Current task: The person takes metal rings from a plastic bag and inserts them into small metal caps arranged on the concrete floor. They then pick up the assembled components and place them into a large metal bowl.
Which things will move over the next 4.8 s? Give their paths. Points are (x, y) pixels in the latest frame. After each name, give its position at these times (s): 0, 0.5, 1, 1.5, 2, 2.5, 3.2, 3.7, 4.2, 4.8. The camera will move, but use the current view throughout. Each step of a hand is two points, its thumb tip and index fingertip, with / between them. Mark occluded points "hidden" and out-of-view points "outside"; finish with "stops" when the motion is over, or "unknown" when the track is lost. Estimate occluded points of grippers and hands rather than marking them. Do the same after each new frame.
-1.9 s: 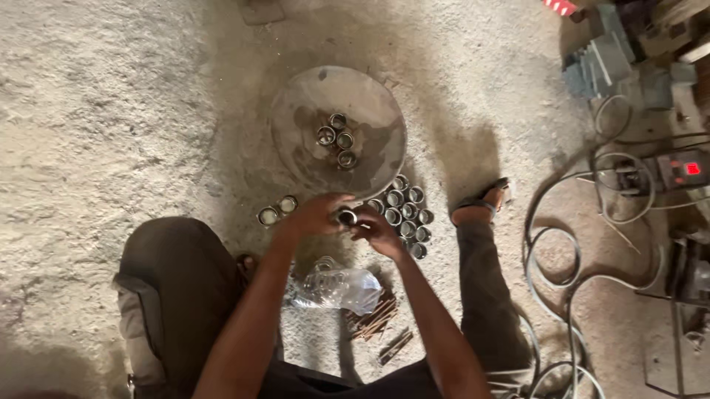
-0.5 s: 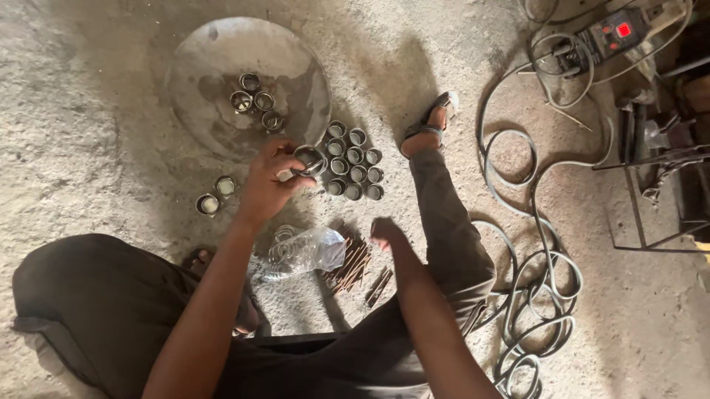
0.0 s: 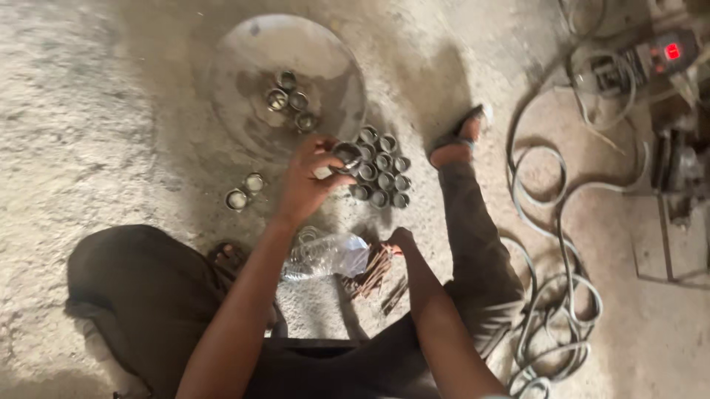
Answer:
short metal sleeve: (346, 156) (323, 143) (352, 167) (364, 180) (364, 174) (378, 189) (400, 217) (403, 221) (410, 230) (356, 192)
thin rusty metal rod: hidden (412, 221) (406, 232) (422, 254) (427, 252) (426, 256) (429, 254) (430, 258) (407, 229) (357, 193)
left hand: (354, 181)/(340, 166) (333, 163)/(325, 149) (352, 186)/(348, 173) (362, 197)/(359, 183) (359, 191)/(356, 178) (374, 206)/(369, 190) (388, 232)/(391, 217) (391, 235)/(393, 221) (401, 247)/(407, 235) (344, 201)/(351, 175)
right hand: (380, 238)/(387, 241) (428, 217)/(431, 223) (421, 244)/(430, 249) (432, 259)/(437, 256) (430, 262)/(434, 262) (427, 262)/(430, 263) (428, 270)/(432, 272) (428, 271)/(433, 271) (415, 253)/(419, 240) (369, 188)/(370, 192)

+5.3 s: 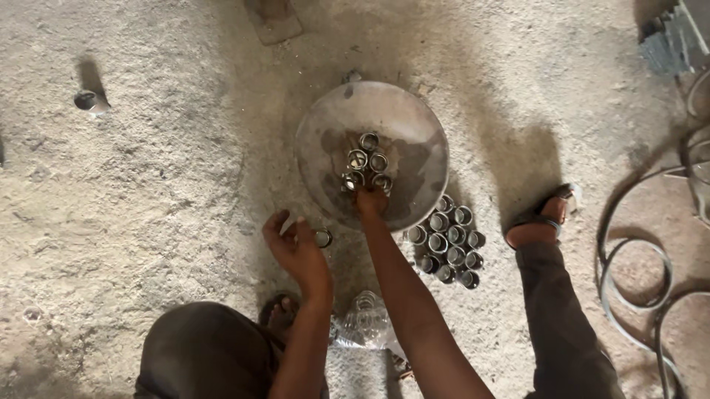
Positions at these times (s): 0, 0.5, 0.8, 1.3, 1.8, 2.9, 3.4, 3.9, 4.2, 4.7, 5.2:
short metal sleeve: (322, 238) (322, 238) (332, 249) (394, 257) (391, 249) (419, 258) (435, 270) (448, 290) (467, 313) (481, 341) (470, 316)
thin rusty metal rod: hidden hidden hidden hidden hidden (457, 322) (477, 371) outside (506, 391) (488, 357) (487, 350)
left hand: (303, 219)/(286, 210) (285, 220)/(269, 212) (310, 221)/(301, 212) (384, 263)/(386, 249) (389, 243)/(389, 235) (419, 271)/(415, 257) (431, 286)/(426, 267) (442, 303)/(441, 288) (455, 325)/(457, 309) (466, 349)/(474, 341) (454, 330)/(471, 324)
right hand: (356, 183)/(359, 186) (336, 229)/(340, 228) (325, 241)/(331, 252) (404, 252)/(398, 257) (427, 295)/(424, 287) (472, 335)/(468, 322) (458, 357)/(460, 346) (468, 367)/(474, 358) (473, 365)/(477, 355) (467, 347)/(467, 335) (481, 327)/(477, 312)

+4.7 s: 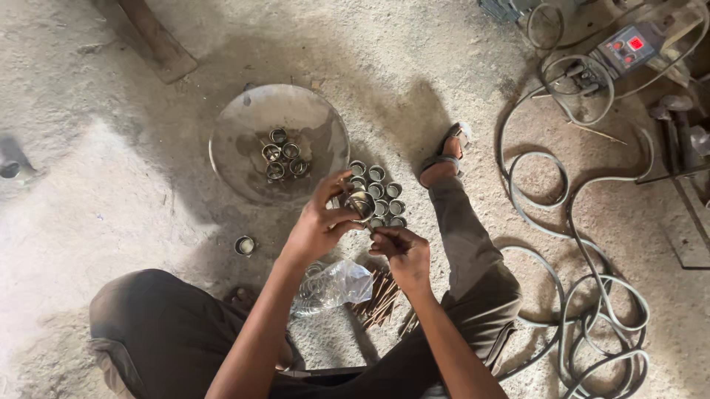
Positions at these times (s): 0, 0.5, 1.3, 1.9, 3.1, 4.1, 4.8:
short metal sleeve: (358, 206) (366, 208) (317, 137) (307, 137) stops
short metal sleeve: (245, 246) (245, 246) (245, 246) (245, 246) (308, 185) (318, 172) (321, 176)
thin rusty metal rod: (361, 211) (366, 212) (313, 135) (292, 125) (292, 125) hidden hidden
thin rusty metal rod: hidden hidden hidden hidden (367, 252) (359, 207) (346, 207)
left hand: (361, 225)/(362, 214) (361, 225)/(371, 215) (228, 162)/(215, 155) (180, 166)/(169, 163) (300, 175)/(299, 178) (315, 184)/(304, 173) (325, 189)/(314, 178)
right hand: (378, 238)/(376, 230) (385, 220)/(381, 212) (326, 139)/(330, 137) (274, 206)/(278, 206) (371, 255)/(366, 248) (374, 229)/(373, 221) (359, 230)/(359, 220)

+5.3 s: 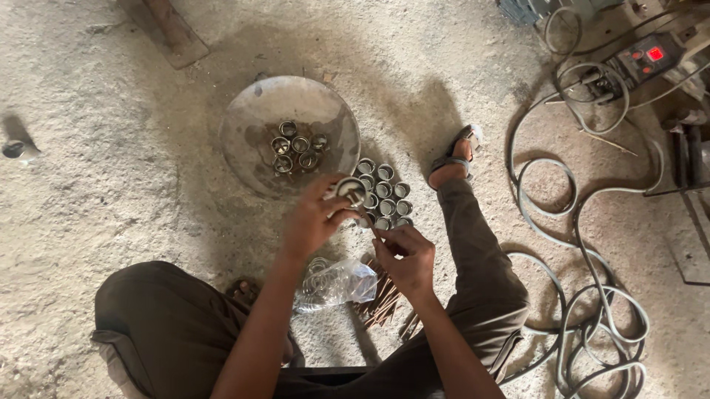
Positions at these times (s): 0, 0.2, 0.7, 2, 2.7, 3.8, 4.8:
short metal sleeve: (351, 192) (360, 199) (361, 199) (361, 198) (315, 110) (302, 116) (302, 116)
short metal sleeve: hidden hidden hidden hidden hidden (369, 219) (348, 190)
thin rusty metal rod: (367, 219) (369, 212) (372, 214) (361, 202) (306, 100) (300, 112) (300, 112)
left hand: (356, 217)/(350, 203) (364, 225)/(358, 212) (365, 225)/(360, 212) (360, 221)/(362, 208) (253, 157)/(240, 146) (301, 172)/(295, 160) (343, 202)/(340, 192)
right hand: (377, 243)/(379, 231) (379, 241)/(381, 231) (379, 239)/(381, 229) (379, 209)/(378, 204) (336, 119)/(340, 116) (362, 229)/(369, 225) (369, 184)/(365, 172)

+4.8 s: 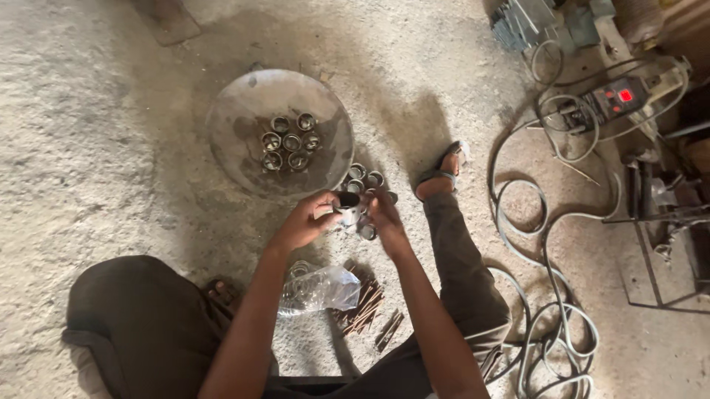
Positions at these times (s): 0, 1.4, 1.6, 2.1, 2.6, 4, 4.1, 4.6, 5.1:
short metal sleeve: (347, 206) (323, 185) (324, 185) (319, 189) (332, 189) (380, 218) (385, 224) (374, 222) (335, 202)
thin rusty metal rod: hidden hidden hidden hidden (369, 232) (390, 230) (392, 234) (377, 228) (327, 195)
left hand: (345, 220)/(343, 209) (321, 199)/(319, 193) (322, 200)/(319, 193) (322, 201)/(318, 191) (334, 206)/(329, 196) (363, 235)/(363, 222) (365, 239)/(369, 228) (360, 234)/(367, 213) (336, 215)/(334, 192)
right hand: (372, 202)/(367, 189) (354, 271)/(346, 265) (344, 281)/(338, 276) (354, 283)/(350, 281) (366, 243)/(365, 225) (378, 238)/(375, 234) (378, 236)/(378, 235) (378, 240)/(378, 228) (348, 212)/(350, 209)

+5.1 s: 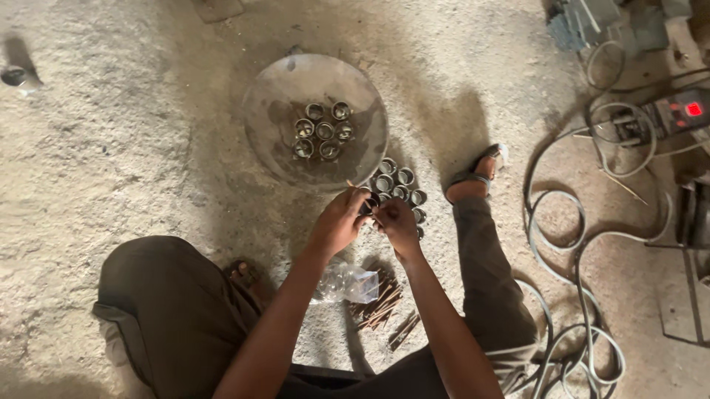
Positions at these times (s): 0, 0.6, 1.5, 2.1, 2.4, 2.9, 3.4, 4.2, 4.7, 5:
short metal sleeve: (369, 204) (275, 137) (288, 136) stops
short metal sleeve: (385, 204) (385, 204) (385, 204) (368, 229) (363, 199) (352, 186) (352, 177) (359, 185) (382, 202) (382, 203)
thin rusty metal rod: (363, 196) (272, 130) (285, 131) hidden hidden hidden hidden hidden hidden hidden
left hand: (365, 213)/(366, 190) (280, 167)/(265, 155) (318, 181)/(317, 166) (362, 234)/(370, 216) (361, 209)/(364, 199) (355, 200)/(353, 190) (359, 199)/(351, 185) (367, 206)/(361, 194) (381, 225)/(381, 213) (385, 226)/(384, 213)
right hand: (376, 210)/(379, 207) (285, 151)/(285, 150) (374, 219)/(380, 209) (379, 231)/(375, 228) (397, 212)/(395, 205) (371, 273)/(362, 268) (396, 242)/(395, 235) (391, 253)/(394, 240) (392, 247)/(397, 236) (393, 245)/(396, 234)

